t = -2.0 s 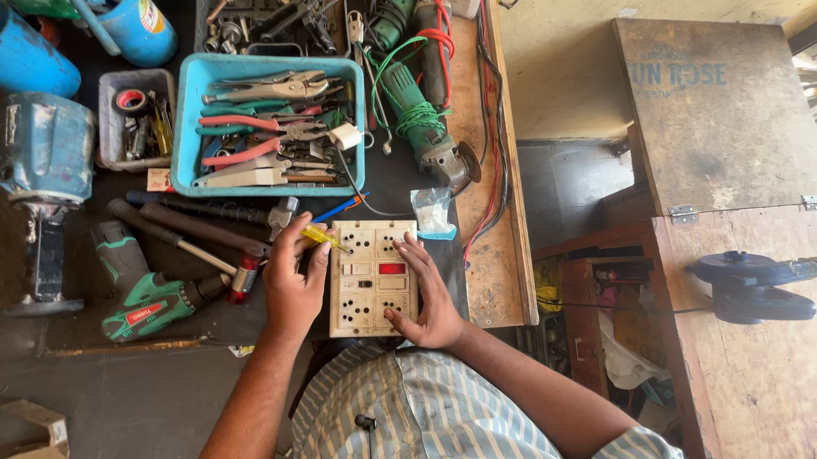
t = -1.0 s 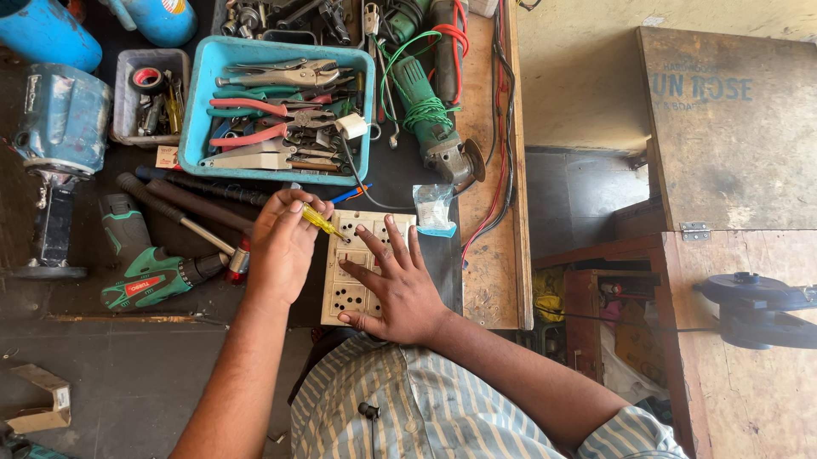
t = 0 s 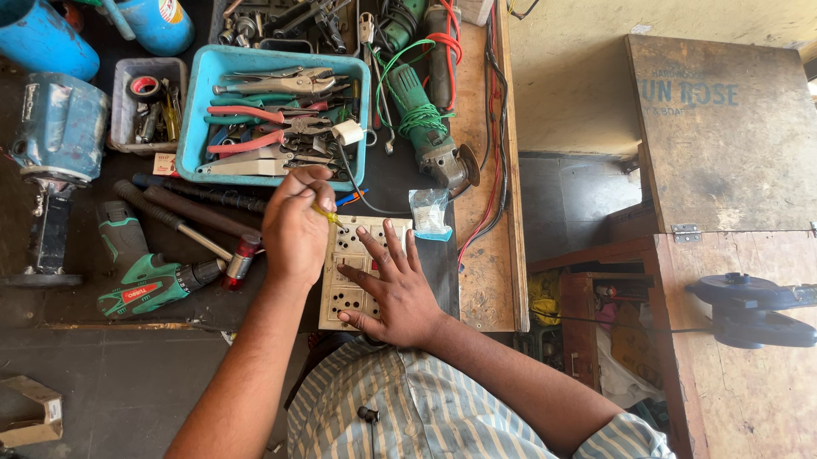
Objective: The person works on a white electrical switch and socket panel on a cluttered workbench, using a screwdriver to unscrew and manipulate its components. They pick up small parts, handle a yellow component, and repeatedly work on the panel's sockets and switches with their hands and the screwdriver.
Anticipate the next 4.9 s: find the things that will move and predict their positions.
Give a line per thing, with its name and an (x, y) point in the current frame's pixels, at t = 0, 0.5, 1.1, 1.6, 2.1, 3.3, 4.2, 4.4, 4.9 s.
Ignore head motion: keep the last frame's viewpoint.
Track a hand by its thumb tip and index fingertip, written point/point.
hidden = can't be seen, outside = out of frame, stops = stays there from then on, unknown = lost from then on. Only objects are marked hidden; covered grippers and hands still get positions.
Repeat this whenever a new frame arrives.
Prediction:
larger yellow screwdriver: (327, 214) (335, 213) (305, 234) (323, 256) (238, 218) hidden hidden hidden hidden
slim yellow tester screwdriver: (170, 115) (170, 115) (170, 115) (170, 115) (170, 115) hidden (333, 240) (324, 238) (326, 237)
left hand: (309, 196)/(327, 177) (322, 198)/(343, 174) (246, 210)/(250, 191) (282, 233)/(290, 213) (228, 200)/(203, 180) (180, 106)/(169, 94) (325, 236)/(326, 220) (301, 223)/(320, 217) (298, 221)/(320, 213)
right hand: (340, 317)/(343, 268) (339, 317)/(344, 264) (398, 275)/(411, 252) (408, 274)/(430, 243) (451, 290)/(471, 256) (440, 292)/(458, 263) (403, 287)/(411, 266) (400, 291)/(408, 267) (380, 304)/(390, 280)

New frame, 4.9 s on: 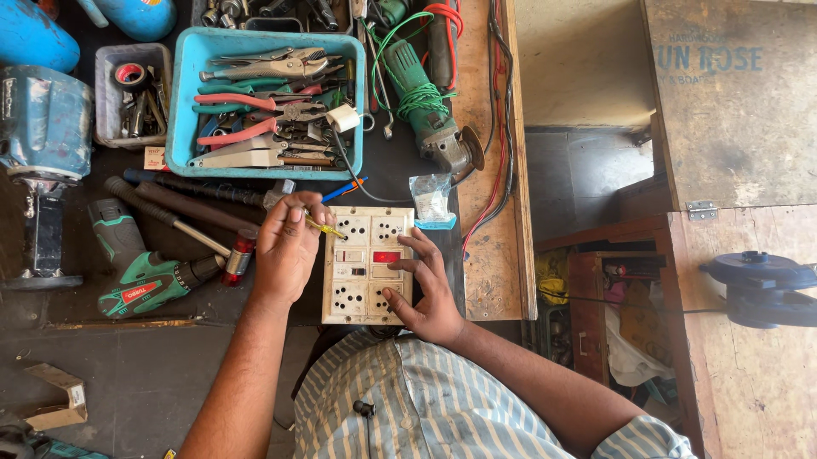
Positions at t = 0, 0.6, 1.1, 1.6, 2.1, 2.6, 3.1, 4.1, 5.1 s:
white switch and socket panel: (369, 265) (369, 265) (369, 265) (369, 265) (369, 265) (369, 265) (369, 265) (369, 265) (386, 266)
slim yellow tester screwdriver: (325, 228) (345, 223) (347, 220) (349, 218) (349, 218) (349, 218) (347, 218) (349, 209) (334, 294)
left hand: (297, 211)/(319, 203) (339, 190)/(359, 177) (347, 187)/(367, 177) (349, 188)/(369, 176) (349, 187)/(371, 176) (349, 187)/(371, 176) (351, 186)/(372, 176) (346, 173)/(372, 168) (374, 315)/(359, 252)
right hand: (385, 292)/(394, 267) (386, 290)/(392, 270) (367, 304)/(371, 266) (367, 316)/(353, 262) (361, 322)/(367, 267) (366, 321)/(367, 265) (366, 322)/(357, 256) (378, 308)/(378, 255) (417, 325)/(451, 255)

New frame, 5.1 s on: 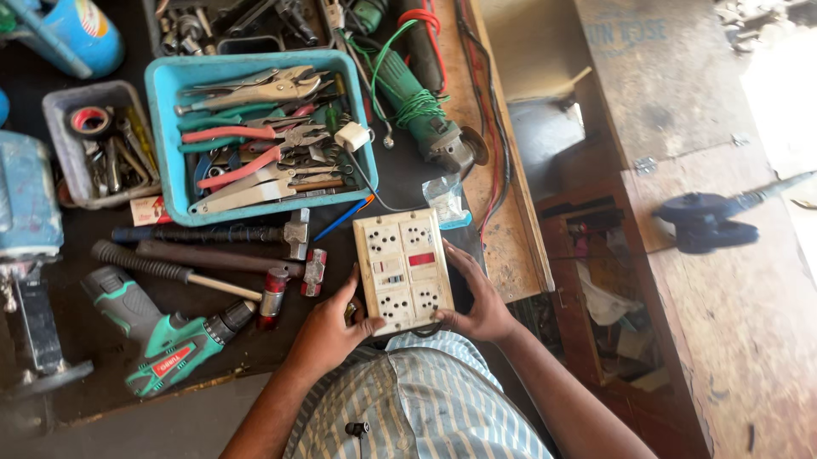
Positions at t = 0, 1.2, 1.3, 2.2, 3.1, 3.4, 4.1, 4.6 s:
larger yellow screwdriver: hidden (149, 140) (149, 140) (149, 140) (109, 130) (95, 127) (374, 330) (369, 338)
slim yellow tester screwdriver: (350, 310) (352, 288) stops
left hand: (388, 320)/(355, 262) (296, 249)/(275, 272) (267, 227)/(243, 257) (251, 231)/(249, 220) (188, 148)/(147, 67) (122, 103)/(47, 45) (376, 334)/(373, 318) (382, 338)/(383, 318)
right hand: (433, 319)/(448, 246) (447, 272)/(460, 229) (447, 271)/(460, 228) (446, 284)/(461, 242) (439, 279)/(453, 238) (475, 268)/(476, 245) (406, 323)/(398, 311) (485, 279)/(487, 275)

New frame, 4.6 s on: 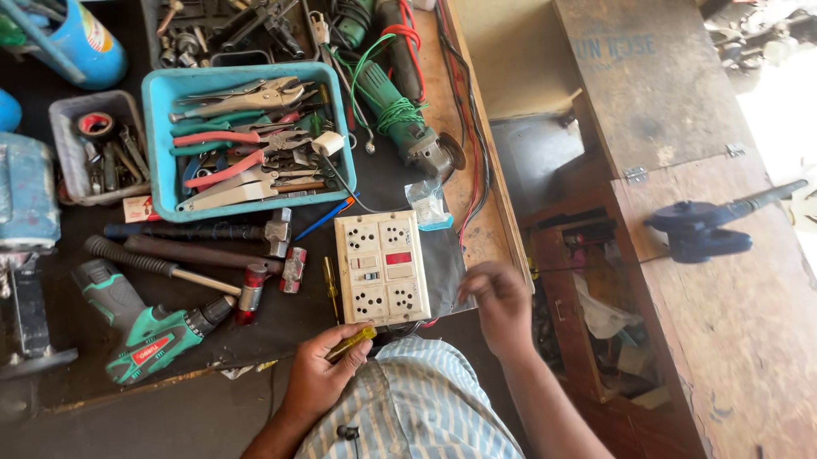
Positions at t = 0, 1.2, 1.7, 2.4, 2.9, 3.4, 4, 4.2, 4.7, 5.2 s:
larger yellow screwdriver: (352, 340) (390, 339) (398, 346) (378, 345) (358, 326) (363, 326) (366, 323) stops
left hand: (369, 343)/(371, 324) (396, 341)/(393, 323) (404, 352)/(397, 336) (393, 358)/(373, 338) (356, 327)/(344, 310) (366, 326)/(353, 315) (375, 323)/(360, 296) (367, 335)/(360, 304) (363, 335)/(373, 297) (383, 322)/(375, 285)
right hand: (470, 284)/(473, 281) (433, 326)/(418, 320) (421, 337)/(409, 326) (402, 335)/(398, 333) (393, 324)/(383, 308) (394, 328)/(381, 310) (392, 328)/(378, 309) stops

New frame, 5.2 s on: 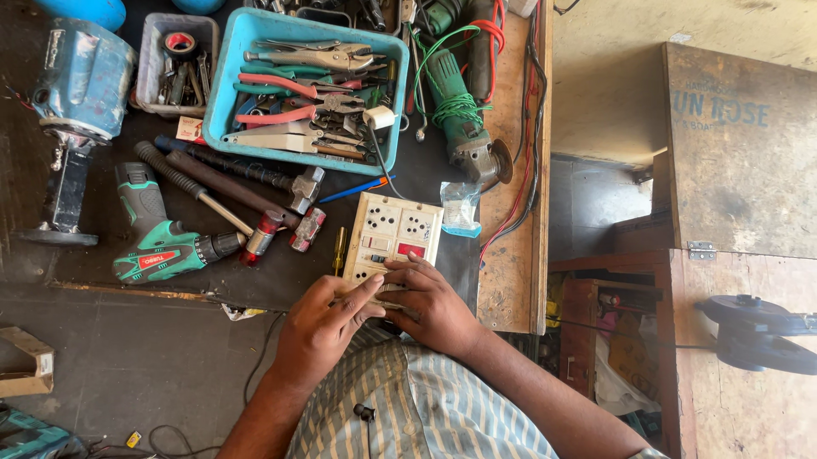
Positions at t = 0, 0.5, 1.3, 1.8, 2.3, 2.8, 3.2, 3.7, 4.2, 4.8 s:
larger yellow screwdriver: (364, 305) (367, 305) (367, 301) (367, 306) (366, 309) (360, 354) (373, 380) (383, 345) (366, 306) (360, 296)
left hand: (381, 311)/(384, 272) (378, 314)/(372, 284) (368, 312)/(370, 277) (357, 318)/(369, 284) (364, 320)/(363, 283) (365, 361)/(371, 331) (377, 375)/(367, 356) (370, 345)/(393, 322) (383, 316)/(359, 302) (356, 294)/(357, 287)
right hand: (386, 317)/(378, 296) (365, 314)/(370, 286) (364, 311)/(364, 286) (362, 312)/(360, 293) (365, 319)/(365, 301) (377, 346)/(374, 332) (379, 366)/(379, 349) (384, 342)/(380, 329) (375, 317)/(378, 306) (368, 308)/(361, 291)

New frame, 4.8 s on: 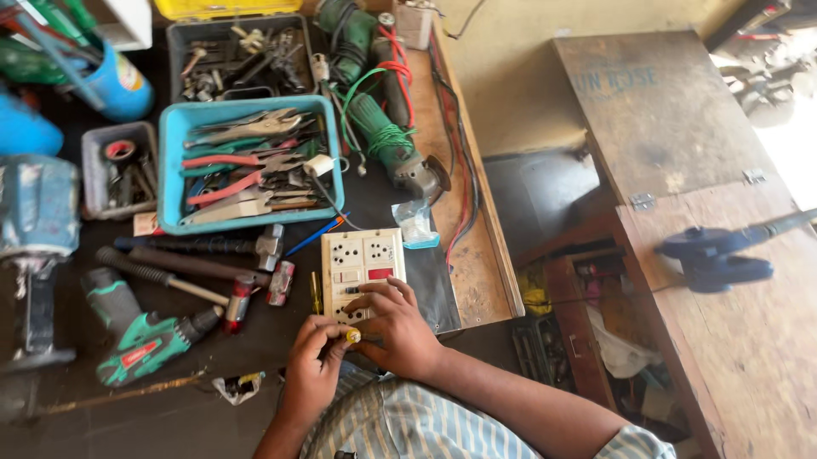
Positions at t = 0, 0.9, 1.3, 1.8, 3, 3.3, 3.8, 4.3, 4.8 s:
larger yellow screwdriver: (352, 337) (333, 342) (338, 340) (353, 346) hidden hidden hidden hidden (342, 327)
left hand: (348, 336)/(347, 329) (360, 348)/(343, 327) (363, 341)/(351, 329) (352, 357)/(357, 324) (354, 346)/(356, 314) (355, 343)/(355, 306) (347, 345)/(353, 312) (359, 341)/(351, 309) (344, 336)/(344, 302)
right hand: (363, 345)/(352, 330) (354, 346)/(351, 336) (357, 349)/(355, 337) (360, 344)/(353, 336) (386, 319)/(374, 303) (377, 327)/(367, 312) (350, 347)/(344, 332) (348, 352)/(345, 329) (344, 343)/(343, 321)

